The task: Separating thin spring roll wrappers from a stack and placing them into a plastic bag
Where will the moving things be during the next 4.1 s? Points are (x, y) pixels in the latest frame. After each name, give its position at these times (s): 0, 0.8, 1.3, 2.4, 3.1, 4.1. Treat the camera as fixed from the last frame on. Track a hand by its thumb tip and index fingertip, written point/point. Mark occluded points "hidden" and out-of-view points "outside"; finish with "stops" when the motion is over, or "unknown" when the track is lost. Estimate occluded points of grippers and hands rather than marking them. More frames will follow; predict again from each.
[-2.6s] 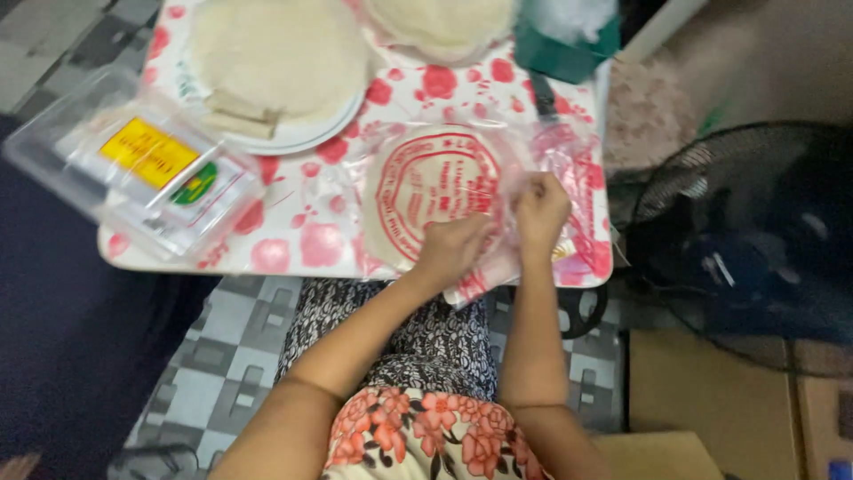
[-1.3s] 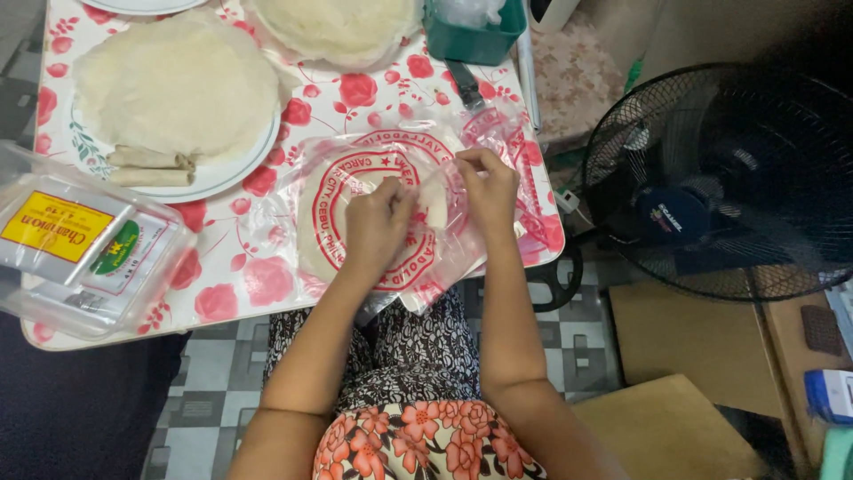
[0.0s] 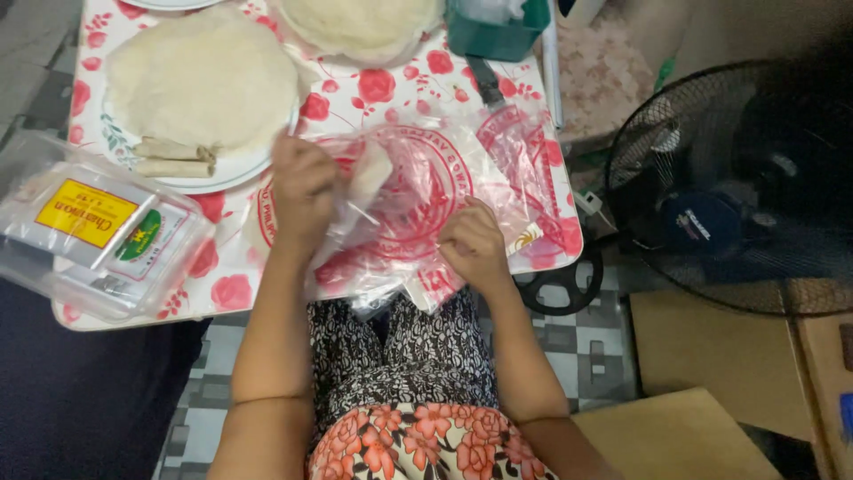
clear plastic bag with red round print: (327, 207) (334, 214) (338, 216) (368, 255) (456, 246) (394, 198)
stack of round spring roll wrappers: (327, 200) (346, 216) (328, 217) (364, 256) (449, 247) (549, 165)
left hand: (341, 170)/(342, 194) (313, 158)/(318, 192) (411, 235)/(404, 248) (270, 226)/(243, 201) (347, 191)/(355, 193) (312, 190)/(278, 147)
right hand: (434, 234)/(432, 234) (417, 252)/(410, 249) (398, 205)/(409, 201) (398, 259)/(405, 226) (517, 230)/(550, 208) (600, 197)/(643, 159)

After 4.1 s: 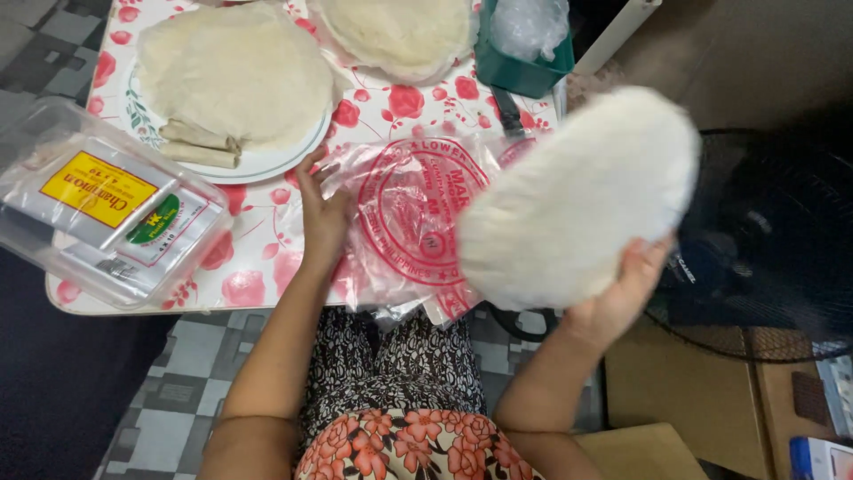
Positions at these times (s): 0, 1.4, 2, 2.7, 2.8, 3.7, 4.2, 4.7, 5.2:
stack of round spring roll wrappers: (580, 200) (432, 205) stops
left hand: (345, 196)/(319, 149) (410, 235)/(394, 188) (413, 253)/(409, 236) (414, 258)/(409, 242) (414, 262)/(411, 248) (415, 255)/(411, 247) (409, 241)/(406, 242) (411, 237)/(406, 239) (404, 239)/(403, 229)
right hand: (634, 235)/(673, 205) (433, 238)/(432, 235) (442, 235)/(435, 233) (447, 231)/(443, 229) (447, 234)/(443, 230) (438, 246)/(438, 246) (436, 245)/(434, 236) (431, 241)/(425, 236) (423, 236)/(415, 234)

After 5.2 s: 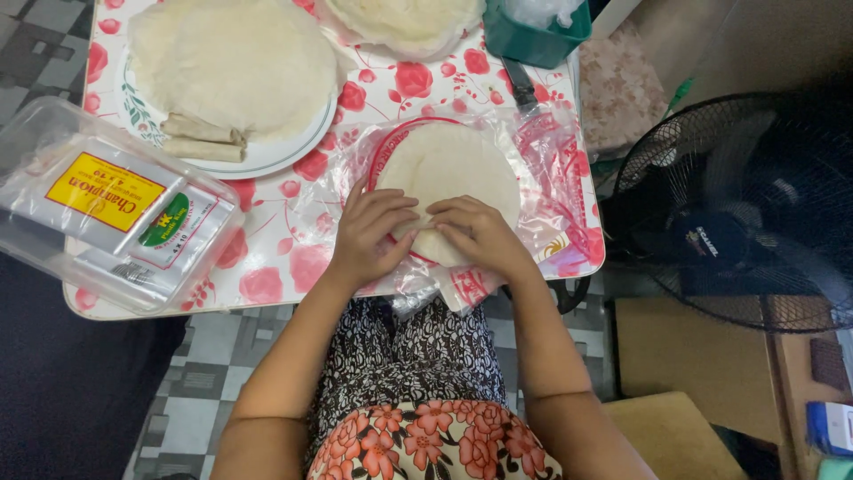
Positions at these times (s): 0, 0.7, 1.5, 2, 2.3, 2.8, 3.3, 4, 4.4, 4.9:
left hand: (418, 231)/(416, 221) (419, 229)/(414, 226) (419, 245)/(429, 225) (420, 243)/(416, 239) (415, 243)/(420, 230) (402, 247)/(412, 234) stops
right hand: (437, 227)/(429, 224) (439, 225)/(434, 221) (426, 225)/(432, 221) (425, 219)/(430, 218) (418, 227)/(414, 212) (412, 222)/(404, 216) (407, 221)/(400, 215) (405, 211)/(400, 206) (397, 214)/(396, 213) (400, 209)/(395, 205)

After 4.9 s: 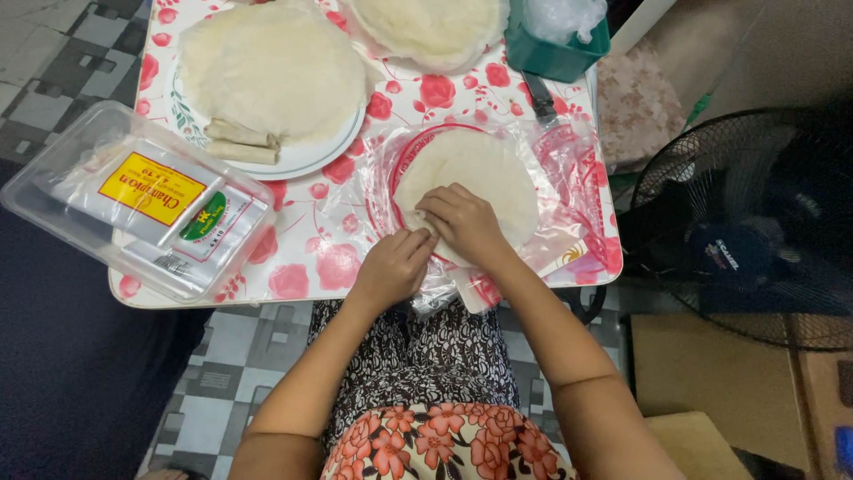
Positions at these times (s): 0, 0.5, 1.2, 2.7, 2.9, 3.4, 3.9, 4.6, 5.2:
single thin spring roll wrapper: hidden (464, 194) (466, 189) (490, 170) (489, 166) (482, 157) (472, 145) (453, 147) (435, 138)
left hand: (426, 252)/(436, 241) (420, 245)/(430, 226) (417, 239)/(417, 216) (475, 162)/(467, 163) (469, 151)/(458, 154) (463, 147)/(450, 159) (449, 136)/(437, 148) (441, 108)/(433, 116) (404, 100)/(395, 109)
right hand: (424, 215)/(420, 211) (432, 202)/(426, 199) (451, 228)/(444, 205) (503, 248)/(501, 227) (502, 245)/(500, 227) (496, 227)/(496, 196) (494, 224)/(493, 197) (494, 208)/(495, 180) (495, 209)/(495, 181)

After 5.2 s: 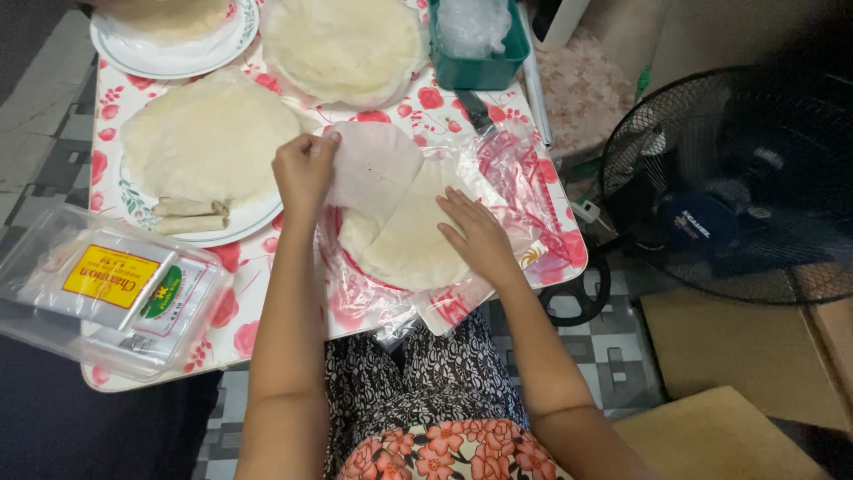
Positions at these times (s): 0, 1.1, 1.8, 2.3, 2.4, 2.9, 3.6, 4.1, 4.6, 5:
single thin spring roll wrapper: (373, 171) (363, 181) (347, 180) (340, 179) (341, 179) (335, 182) (322, 182) (240, 149) (421, 280) (395, 150)
left hand: (333, 143)/(329, 152) (321, 142)/(323, 160) (296, 147)/(302, 150) (284, 145)/(291, 148) (283, 144)/(289, 147) (274, 146)/(277, 140) (264, 139)/(262, 131) (196, 106)/(212, 143) (433, 282)/(436, 246) (337, 223)/(336, 193)
right hand: (440, 227)/(435, 200) (441, 228)/(436, 202) (441, 229)/(436, 202) (442, 229)/(437, 203) (442, 230)/(437, 203) (442, 231)/(437, 205) (443, 232)/(439, 207) (443, 234)/(440, 207) (460, 244)/(446, 243) (397, 165)/(396, 142)

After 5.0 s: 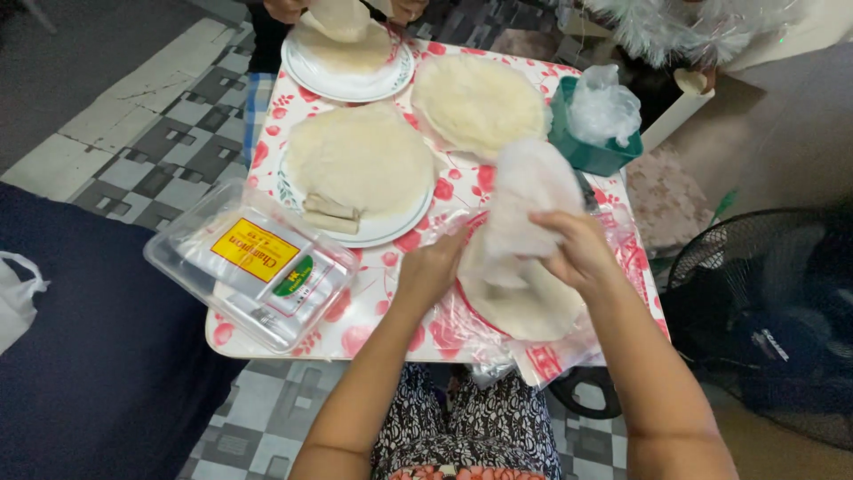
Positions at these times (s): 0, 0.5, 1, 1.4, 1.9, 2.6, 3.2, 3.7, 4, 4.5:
single thin spring roll wrapper: (530, 207) (359, 138) (358, 160) stops
left hand: (461, 256)/(467, 230) (447, 267)/(459, 252) (443, 270)/(446, 263) (451, 266)/(452, 259) (460, 296)/(472, 280) (475, 287)/(474, 285) (477, 289)/(477, 288) (475, 299)/(471, 246) (485, 297)/(469, 235) (482, 294)/(481, 280)
right hand: (532, 220)/(529, 200) (403, 131)/(404, 122) (507, 262)/(502, 245) (482, 320)/(484, 313) (484, 316)/(487, 305) (486, 306)/(491, 298) (490, 298)/(493, 288) (496, 278)/(499, 285) (493, 276)/(494, 275) (507, 281)/(513, 268)

